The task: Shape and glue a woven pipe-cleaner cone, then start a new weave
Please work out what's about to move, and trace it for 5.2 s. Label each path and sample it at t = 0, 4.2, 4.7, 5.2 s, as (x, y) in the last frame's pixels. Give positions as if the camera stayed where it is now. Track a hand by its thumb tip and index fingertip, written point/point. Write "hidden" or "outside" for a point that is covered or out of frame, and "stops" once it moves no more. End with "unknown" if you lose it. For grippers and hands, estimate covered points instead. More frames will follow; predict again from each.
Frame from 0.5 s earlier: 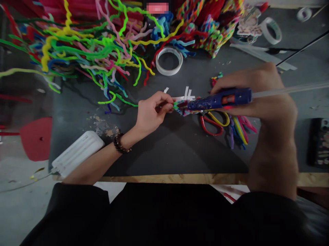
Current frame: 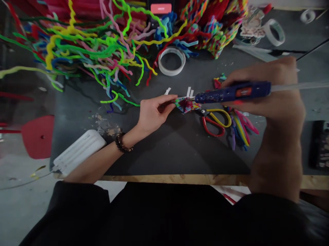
blue hot glue gun with glue stick: (232, 93) hidden (224, 98) (220, 98)
left hand: (174, 105)/(178, 98) (177, 108)/(173, 108) (178, 108)/(173, 108) (179, 110)/(176, 108)

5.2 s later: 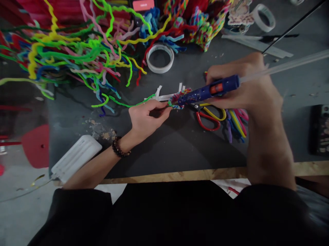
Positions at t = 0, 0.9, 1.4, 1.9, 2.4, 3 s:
multicolored woven pipe-cleaner cone: (178, 100) (178, 103) (180, 104) (183, 105) stops

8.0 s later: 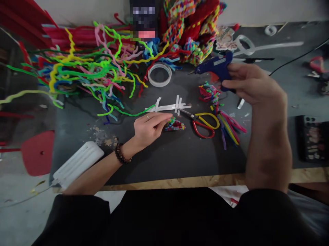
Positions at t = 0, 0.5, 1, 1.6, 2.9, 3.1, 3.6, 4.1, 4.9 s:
blue hot glue gun with glue stick: (216, 66) hidden hidden (195, 85) (188, 83) (188, 84) (188, 85) (199, 63) (198, 76)
multicolored woven pipe-cleaner cone: (175, 125) (175, 126) (177, 131) (180, 133) hidden hidden hidden hidden (176, 123)
left hand: (168, 118)/(173, 116) (168, 119)/(174, 117) (172, 125)/(177, 124) (193, 107)/(187, 100) (197, 90)/(193, 95) (196, 90)/(190, 97) (198, 92)/(195, 97) (202, 99)/(211, 99) (167, 122)/(168, 118)

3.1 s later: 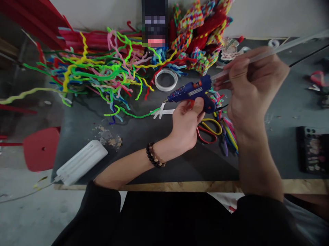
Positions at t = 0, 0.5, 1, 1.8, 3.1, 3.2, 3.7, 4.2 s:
blue hot glue gun with glue stick: (194, 91) (195, 91) (205, 71) (204, 83) stops
multicolored woven pipe-cleaner cone: hidden hidden hidden (181, 127) (171, 125) (171, 126) (170, 122) (170, 120)
left hand: (202, 96)/(196, 103) (204, 99)/(201, 104) (208, 106)/(217, 107) (172, 126)/(173, 122) (165, 128)/(170, 123) (166, 128)/(170, 122) (168, 126)/(165, 116) (171, 128)/(163, 113)
right hand: (242, 54)/(227, 67) (228, 61)/(214, 75) (207, 88)/(211, 82) (195, 100)/(195, 99) (180, 127)/(173, 127) (178, 128)/(173, 127) (172, 127)/(174, 117) (171, 125)/(178, 112)

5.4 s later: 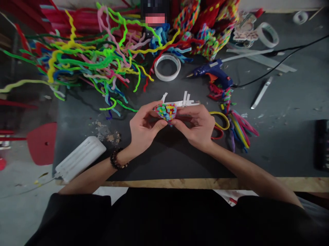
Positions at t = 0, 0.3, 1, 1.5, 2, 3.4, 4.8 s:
multicolored woven pipe-cleaner cone: (167, 112) (169, 116) (171, 120) (171, 122) (171, 127) (172, 124) (173, 136)
left hand: (169, 125)/(161, 104) (162, 120)/(164, 110) (167, 130)/(173, 126) (165, 131)/(173, 130) (167, 127)/(169, 122) (167, 135)/(170, 134) (162, 138)/(174, 136)
right hand: (171, 125)/(177, 112) (175, 124)/(175, 114) (173, 130)/(175, 126) (174, 130)/(174, 132) (173, 131)/(175, 124) (173, 137)/(177, 135) (180, 135)/(175, 134)

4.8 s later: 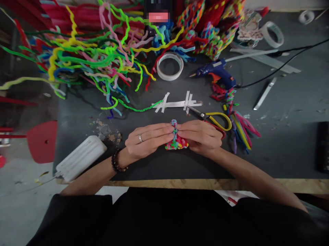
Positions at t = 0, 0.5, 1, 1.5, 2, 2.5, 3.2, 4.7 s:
multicolored woven pipe-cleaner cone: (176, 137) (177, 140) (178, 139) (178, 142) (178, 132) (176, 121) (174, 126) (174, 128)
left hand: (164, 139)/(177, 137) (170, 142)/(177, 139) (169, 139)/(177, 138) (168, 142)/(178, 140) (172, 136)/(174, 131) (174, 131)/(170, 121) (174, 139)/(165, 127) (170, 137)/(176, 141)
right hand: (182, 136)/(178, 135) (180, 138)/(180, 135) (183, 137)/(180, 136) (182, 140)/(179, 138) (179, 134)/(178, 128) (176, 129)/(178, 116) (173, 136)/(174, 123) (178, 139)/(181, 132)

